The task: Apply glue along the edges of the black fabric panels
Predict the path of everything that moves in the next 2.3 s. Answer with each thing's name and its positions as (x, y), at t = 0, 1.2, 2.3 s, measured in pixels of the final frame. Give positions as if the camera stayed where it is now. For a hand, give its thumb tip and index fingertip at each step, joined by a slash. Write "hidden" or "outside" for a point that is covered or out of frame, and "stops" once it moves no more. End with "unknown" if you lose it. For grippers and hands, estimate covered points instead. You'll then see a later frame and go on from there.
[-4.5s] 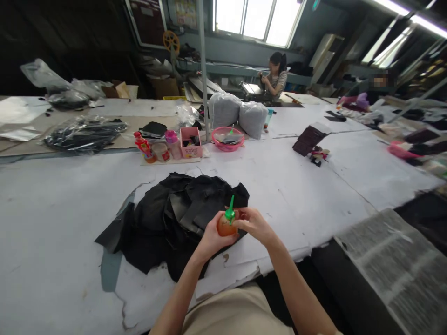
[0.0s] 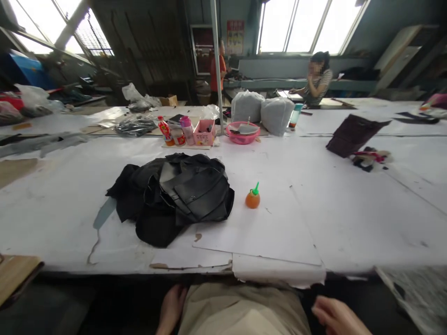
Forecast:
orange glue squeeze bottle: (253, 199) (260, 227) (263, 230)
green nozzle cap: (256, 189) (264, 214) (270, 217)
left hand: (188, 283)/(189, 286) (268, 237)/(264, 218) (270, 241)/(261, 224)

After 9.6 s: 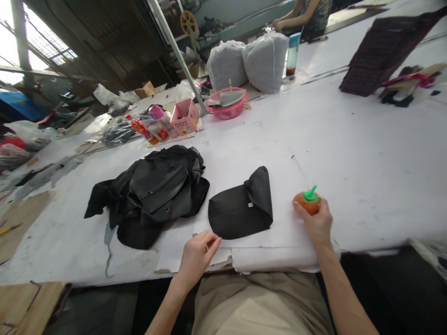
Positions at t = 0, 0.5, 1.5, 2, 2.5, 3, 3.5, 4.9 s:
orange glue squeeze bottle: (307, 204) (308, 204) (308, 204) (307, 206) (303, 230) (301, 219) (295, 199) (282, 194)
green nozzle cap: (311, 194) (309, 193) (309, 190) (312, 186) (291, 203) (281, 199) (271, 191) (263, 188)
rounded black fabric panel: (242, 208) (250, 207) (252, 212) (249, 217) (246, 215) stops
left hand: (223, 240)/(220, 249) (256, 204)/(262, 201) (256, 191)/(248, 194) (252, 192)/(248, 188) (260, 205)/(257, 191) stops
right hand: (295, 202)/(310, 193) (296, 202)/(310, 193) (298, 202)/(309, 194) (302, 203)/(306, 201) (297, 223)/(292, 218) (296, 217)/(301, 209) (285, 204)/(298, 188) (277, 199)/(280, 184)

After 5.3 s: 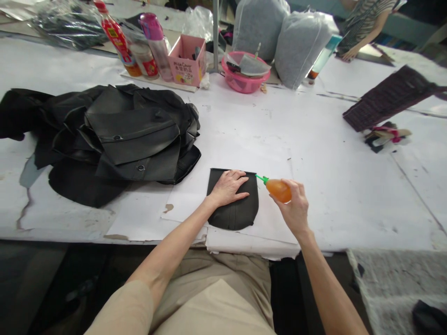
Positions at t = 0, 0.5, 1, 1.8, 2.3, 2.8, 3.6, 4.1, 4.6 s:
orange glue squeeze bottle: (279, 191) (280, 194) (282, 199) (286, 216) (287, 224) (287, 230) (290, 240) (289, 247) (288, 254)
green nozzle cap: (263, 179) (263, 182) (264, 187) (266, 202) (267, 208) (267, 213) (269, 221) (267, 227) (267, 234)
left hand: (248, 194)/(249, 180) (248, 194)/(249, 180) (248, 194)/(249, 180) (247, 193)/(248, 180) (246, 197)/(249, 184) (248, 219)/(250, 212) (246, 217)/(252, 216) (246, 219)/(250, 217) (245, 219)/(249, 215)
right hand: (272, 193)/(281, 180) (273, 196)/(281, 183) (275, 202)/(284, 188) (277, 219)/(288, 205) (278, 227)/(290, 213) (278, 233)/(290, 218) (281, 242)/(293, 228) (281, 249)/(293, 235) (280, 257)/(292, 243)

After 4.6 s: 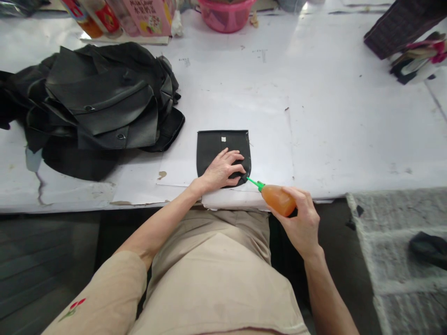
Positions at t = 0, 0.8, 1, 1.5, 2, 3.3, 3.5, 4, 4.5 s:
orange glue squeeze bottle: (278, 199) (278, 198) (277, 197) (282, 197) (286, 195) (276, 198) (273, 199) (268, 202) (258, 204)
green nozzle cap: (257, 184) (256, 185) (255, 184) (259, 186) (265, 179) (257, 180) (255, 182) (249, 185) (238, 187)
left hand: (238, 177)/(243, 173) (237, 179)/(243, 173) (237, 179)/(243, 173) (238, 178)/(244, 172) (245, 172)/(249, 162) (244, 170)/(249, 162) unknown
right hand: (271, 203)/(282, 189) (270, 205)/(284, 188) (269, 204)/(283, 186) (276, 206)/(291, 187) (277, 200)/(296, 187) (267, 203)/(284, 190) (265, 205)/(281, 191) (260, 207)/(275, 193) (250, 209)/(263, 195)

